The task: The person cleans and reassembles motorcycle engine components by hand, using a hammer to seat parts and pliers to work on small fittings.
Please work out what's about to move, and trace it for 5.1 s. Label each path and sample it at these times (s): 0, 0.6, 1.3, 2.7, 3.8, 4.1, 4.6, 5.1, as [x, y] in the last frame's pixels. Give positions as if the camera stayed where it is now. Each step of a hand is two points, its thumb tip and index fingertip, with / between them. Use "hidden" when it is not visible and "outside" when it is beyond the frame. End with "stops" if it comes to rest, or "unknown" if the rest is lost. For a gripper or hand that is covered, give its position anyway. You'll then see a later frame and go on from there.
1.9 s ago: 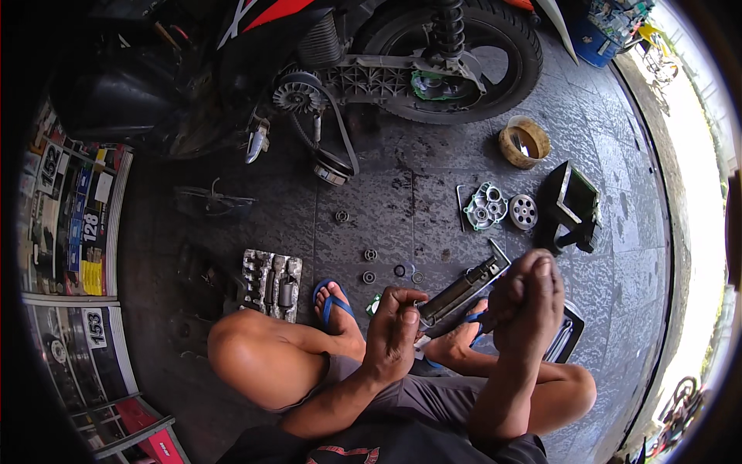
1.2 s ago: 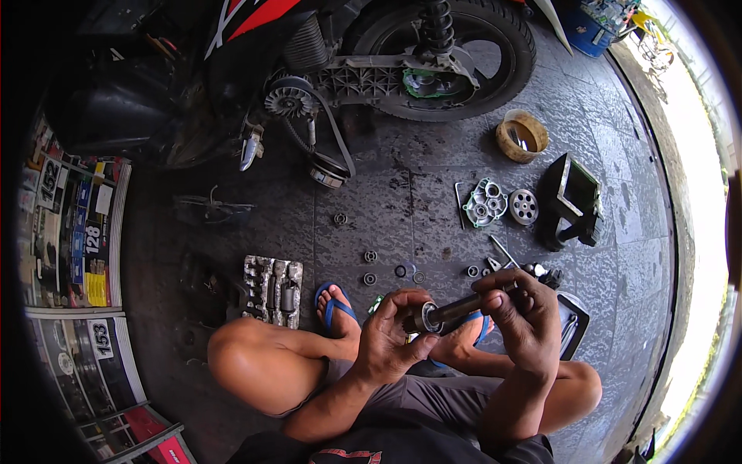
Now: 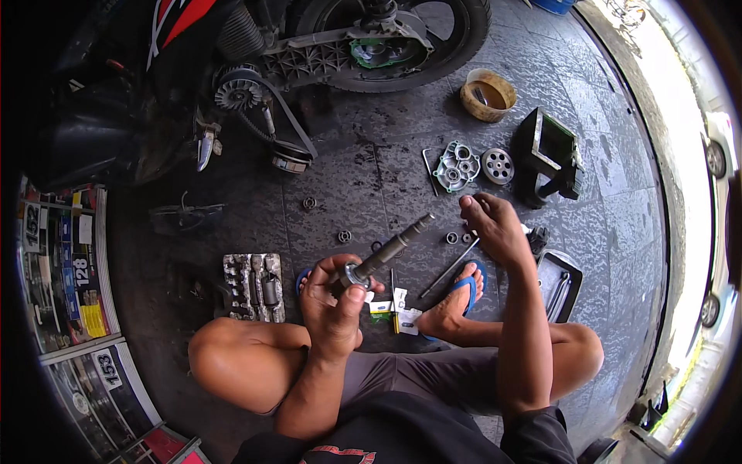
steel gear shaft with bearing: [384, 253] [399, 271] [477, 283] [570, 235] [483, 243] [467, 312] [452, 309] [435, 303]
aluminium gearbox cover with green gasket: [457, 168] [457, 168] [457, 168] [463, 188] [429, 319] [423, 312] [424, 322] [419, 322]
left hand: [359, 286]/[353, 257] [392, 285]/[376, 273] [436, 288]/[447, 266] [465, 220]/[433, 174] [376, 279]/[440, 281] [366, 277]/[428, 272] [374, 288]/[442, 277] [370, 291]/[440, 276]
right hand: [466, 204]/[470, 220] [447, 251]/[450, 212] [448, 307]/[472, 249] [574, 258]/[591, 239] [507, 270]/[514, 243] [481, 353]/[507, 305] [453, 350]/[466, 295] [439, 351]/[444, 296]

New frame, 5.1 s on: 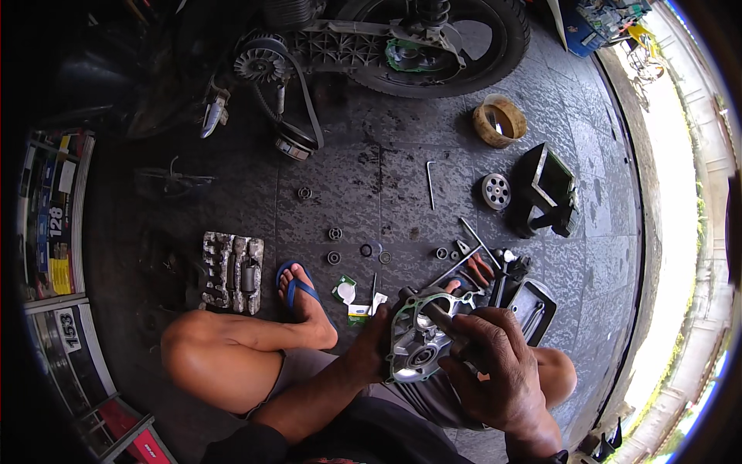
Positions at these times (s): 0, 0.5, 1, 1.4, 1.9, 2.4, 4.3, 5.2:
steel gear shaft with bearing: [445, 321] [450, 314] [440, 310] [433, 312] [430, 321] [436, 321] [372, 272] [345, 257]
aluminium gearbox cover with green gasket: [422, 336] [421, 333] [420, 335] [417, 343] [419, 350] [425, 344] [384, 303] [372, 283]
left hand: [374, 299]/[442, 293] [375, 302]/[432, 298] [385, 303]/[444, 298] [392, 305]/[445, 295] [394, 312]/[443, 296] [390, 291]/[441, 296] [344, 271]/[360, 275] [323, 271]/[328, 254]
right hand: [441, 367]/[459, 316] [440, 357]/[461, 307] [431, 357]/[448, 312] [440, 345]/[450, 310] [444, 347]/[451, 319] [472, 303]/[467, 284] [495, 296]/[496, 288] [526, 178]/[535, 188]

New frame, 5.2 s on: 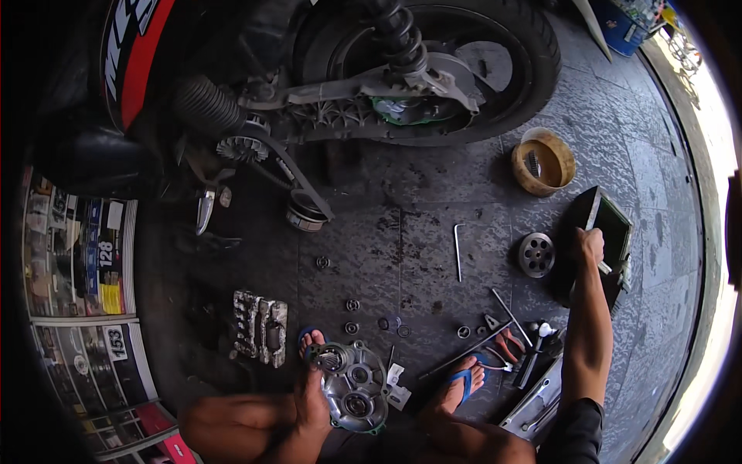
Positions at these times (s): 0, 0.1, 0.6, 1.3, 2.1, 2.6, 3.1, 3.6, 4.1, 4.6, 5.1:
steel gear shaft with bearing: [328, 358] [315, 357] [229, 375] [368, 290] [410, 302] stops
aluminium gearbox cover with green gasket: [352, 385] [344, 385] [262, 404] [371, 316] [411, 323] stops
square green metal box frame: [596, 232] [601, 227] [508, 248] [393, 262] stops
short steel pipe sleeve: [274, 338] [274, 338] [274, 338] [274, 338] [274, 338] [274, 338] [274, 338] [274, 338] [269, 330] [245, 334] [237, 344]
left hand: [313, 363]/[326, 341] [304, 361]/[320, 338] [216, 374]/[261, 361] [364, 287]/[370, 291] [403, 304]/[402, 282] [395, 311]/[391, 279] [299, 367]/[298, 367] [293, 334]/[277, 329] [283, 332]/[266, 330] [258, 332]/[242, 330] [250, 344]/[234, 340]
right hand: [576, 228]/[587, 238] [590, 220]/[599, 231] [505, 290]/[517, 276] [422, 318]/[432, 297] [441, 320]/[447, 303] [484, 321]/[490, 311] [551, 294]/[555, 281] [496, 332]/[505, 317] [499, 334]/[507, 319] [492, 335]/[499, 324] [487, 340]/[494, 330]

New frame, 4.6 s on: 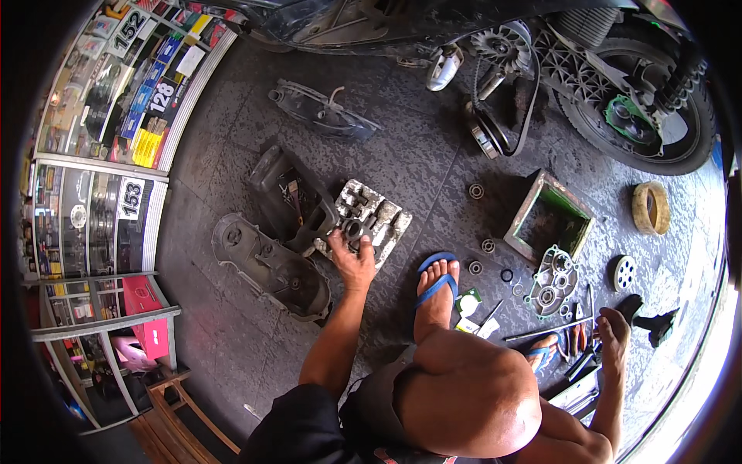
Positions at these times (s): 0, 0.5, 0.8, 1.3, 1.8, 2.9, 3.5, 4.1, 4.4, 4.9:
short steel pipe sleeve: [354, 233] [343, 243] [369, 252] [508, 246] [564, 265] [506, 250] [468, 250] [424, 251] stops
left hand: [364, 237]/[341, 228] [355, 247]/[331, 236] [372, 257]/[356, 245] [499, 253]/[499, 228] [551, 278]/[564, 252] [504, 267]/[494, 247] [375, 236]/[374, 230] [546, 276]/[559, 270] [549, 282]/[559, 257] [549, 279]/[558, 253]
right hand: [603, 318]/[601, 313] [599, 321]/[597, 316] [597, 324]/[595, 320] [593, 320]/[588, 315] [584, 331]/[578, 326] [585, 325]/[581, 322] [580, 324]/[577, 320] [581, 333]/[576, 328] stops

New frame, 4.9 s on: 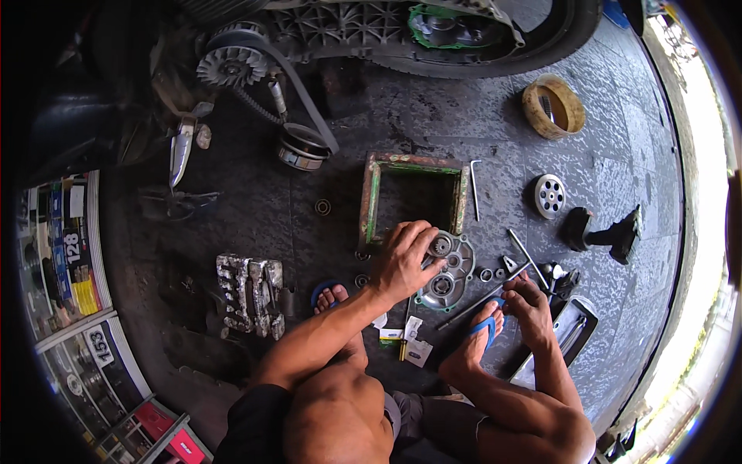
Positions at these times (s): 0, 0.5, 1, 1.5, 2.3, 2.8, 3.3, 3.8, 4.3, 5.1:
short steel pipe sleeve: [286, 303] [299, 299] [311, 295] [438, 257] [432, 246] [432, 245] [429, 243] [429, 245] [444, 249] [443, 247]
ball-peen hammer: [553, 282] [553, 282] [553, 282] [553, 282] [553, 282] [553, 282] [552, 286] [544, 286] [572, 286] [485, 266]
left hand: [441, 262]/[436, 230] [307, 302]/[291, 289] [322, 302]/[307, 284] [439, 267]/[439, 236] [432, 260]/[434, 222] [427, 259]/[437, 225] [427, 257]/[437, 227] [439, 252]/[439, 230] [453, 258]/[445, 231] [454, 259]/[451, 228]
right hand: [510, 294]/[506, 287] [515, 291]/[510, 286] [509, 293]/[505, 288] [516, 298]/[510, 292] [535, 302]/[529, 297] [552, 298]/[546, 294] [550, 298]/[545, 292] [531, 301]/[546, 296] [553, 310]/[553, 306] [492, 311]/[509, 296]

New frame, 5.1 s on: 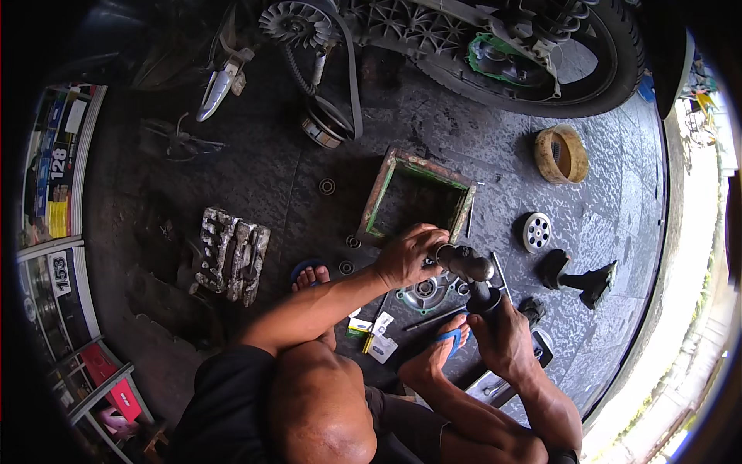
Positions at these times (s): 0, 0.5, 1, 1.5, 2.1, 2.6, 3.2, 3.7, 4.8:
short steel pipe sleeve: [437, 253] [437, 252] [444, 254] [440, 255] [442, 253] [443, 249] [431, 250] [441, 244] [431, 280]
ball-peen hammer: [473, 278] [471, 273] [473, 273] [463, 261] [481, 266] [473, 273] [457, 261] [492, 241] [512, 299]
right hand: [471, 321]/[488, 311] [470, 317]/[486, 308] [473, 314]/[492, 300] [471, 312]/[489, 283] [472, 315]/[491, 284] [470, 316]/[488, 288] [463, 307]/[481, 291] [484, 306]/[503, 291] [503, 327]/[514, 324]

